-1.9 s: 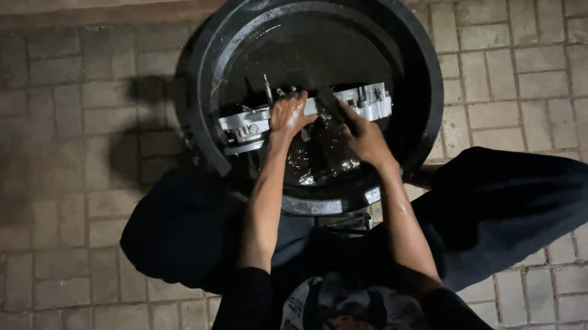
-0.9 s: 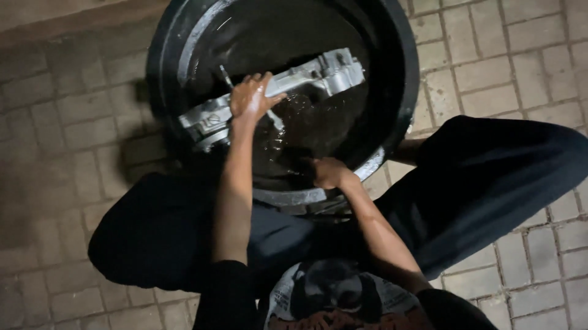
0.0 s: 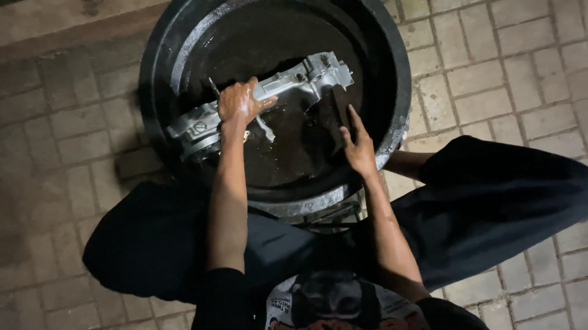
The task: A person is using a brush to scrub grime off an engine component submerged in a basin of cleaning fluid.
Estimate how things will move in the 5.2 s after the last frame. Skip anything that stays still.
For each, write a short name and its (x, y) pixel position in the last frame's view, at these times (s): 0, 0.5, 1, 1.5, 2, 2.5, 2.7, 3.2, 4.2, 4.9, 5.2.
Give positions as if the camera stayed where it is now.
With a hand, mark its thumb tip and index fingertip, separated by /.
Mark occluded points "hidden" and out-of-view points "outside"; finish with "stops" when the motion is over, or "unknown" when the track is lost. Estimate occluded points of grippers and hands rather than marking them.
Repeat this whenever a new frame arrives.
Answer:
dark long scrub brush: (344, 114) (313, 147) (316, 130) (312, 133) (335, 114) (337, 113) (339, 111) (356, 105) (324, 161) hidden hidden
left hand: (275, 99)/(254, 87) (280, 98)/(257, 86) (280, 98)/(257, 89) (280, 99)/(256, 89) (281, 98)/(256, 89) (281, 98)/(256, 91) (282, 97)/(257, 91) (282, 97)/(258, 89) (279, 98)/(252, 93) (286, 96)/(257, 88) (287, 93)/(258, 86)
right hand: (343, 127)/(349, 103) (317, 160)/(314, 139) (322, 149)/(326, 127) (316, 152)/(333, 136) (334, 126)/(342, 115) (336, 127)/(342, 118) (338, 126)/(343, 114) (351, 120)/(361, 99) (333, 181)/(343, 175) (311, 155)/(313, 152) (310, 154)/(315, 156)

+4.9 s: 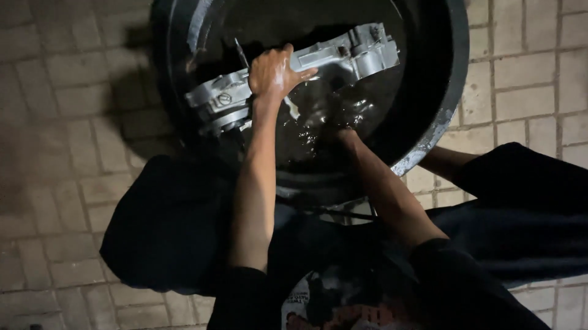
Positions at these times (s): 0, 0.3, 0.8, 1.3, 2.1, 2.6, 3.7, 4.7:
metal scraper with yellow-black handle: hidden hidden (360, 112) (366, 103) (359, 92) (377, 96) (377, 88) (384, 85)
right hand: (329, 137)/(332, 134) (331, 138)/(335, 140) (373, 135)/(383, 138) (364, 128)/(367, 96) (357, 111)/(354, 87) (374, 114)/(375, 92) (370, 110)/(380, 102) (401, 100)/(407, 106)

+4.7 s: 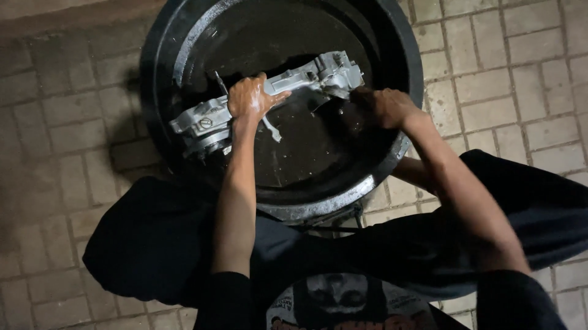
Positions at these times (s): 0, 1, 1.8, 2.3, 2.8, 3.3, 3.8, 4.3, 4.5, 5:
metal scraper with yellow-black handle: (356, 96) (350, 81) (345, 80) (352, 82) (350, 88) (347, 87) (348, 88) (351, 89) (358, 93) (363, 108)
right hand: (373, 108)/(380, 114) (372, 74)/(380, 76) (360, 83)/(340, 80) (373, 80)/(382, 84) (366, 86)/(354, 88) (361, 87)/(366, 83) (366, 92)/(370, 91) (369, 87)/(382, 96) (383, 101)/(390, 106) (372, 117)/(359, 113)

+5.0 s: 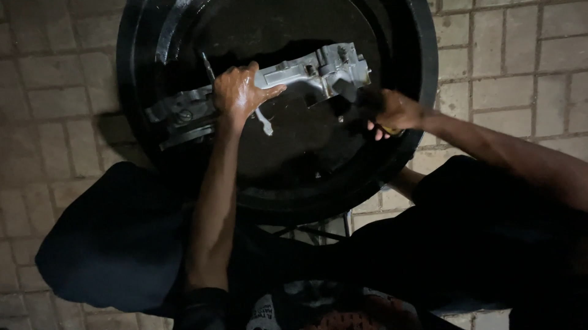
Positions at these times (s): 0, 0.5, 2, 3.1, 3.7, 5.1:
metal scraper with yellow-black handle: (367, 108) (347, 116) (338, 104) (341, 94) (333, 93) (336, 91)
left hand: (283, 89)/(252, 78) (287, 90)/(250, 72) (293, 82)/(259, 71) (293, 79)/(260, 65) stops
right hand: (377, 120)/(363, 112) (345, 118)/(341, 118) (332, 105)/(329, 103) (335, 102)/(335, 92) (323, 97)/(323, 93) (328, 95)/(327, 90)

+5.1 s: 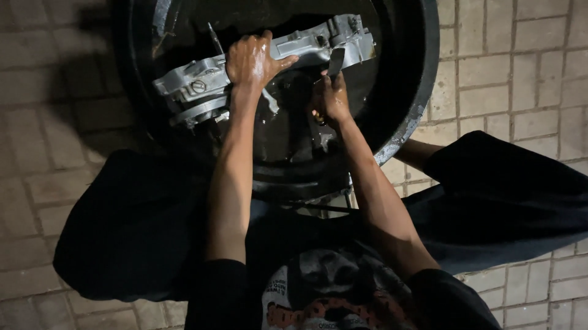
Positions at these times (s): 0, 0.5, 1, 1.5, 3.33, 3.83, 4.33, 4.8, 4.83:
metal scraper with yellow-black handle: (334, 73) (338, 78) (336, 74) (335, 73) (345, 108) (332, 114) hidden hidden hidden
right hand: (325, 77)/(324, 73) (330, 85)/(334, 71) (329, 83)/(329, 70) (326, 74)/(327, 71) (339, 113)/(339, 101) (328, 125)/(326, 109) (322, 128)/(318, 119) (338, 112)/(334, 116) (337, 113)/(335, 115)

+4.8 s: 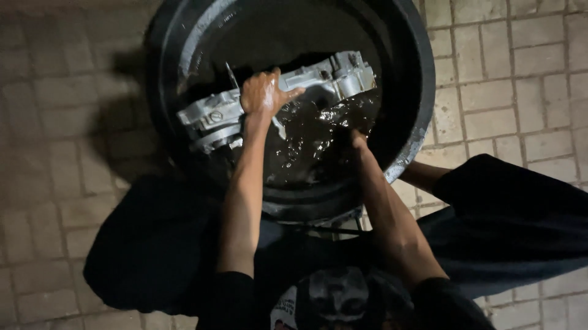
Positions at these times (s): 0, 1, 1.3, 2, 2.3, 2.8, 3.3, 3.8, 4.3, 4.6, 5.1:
right hand: (349, 138)/(346, 139) (359, 115)/(351, 110) (353, 122)/(350, 123) (358, 110)/(349, 106) (356, 117)/(355, 119) (362, 106)/(358, 96) (341, 115)/(342, 82) (339, 139)/(346, 100) (335, 118)/(340, 83) (335, 124)/(339, 90) (339, 154)/(334, 133)

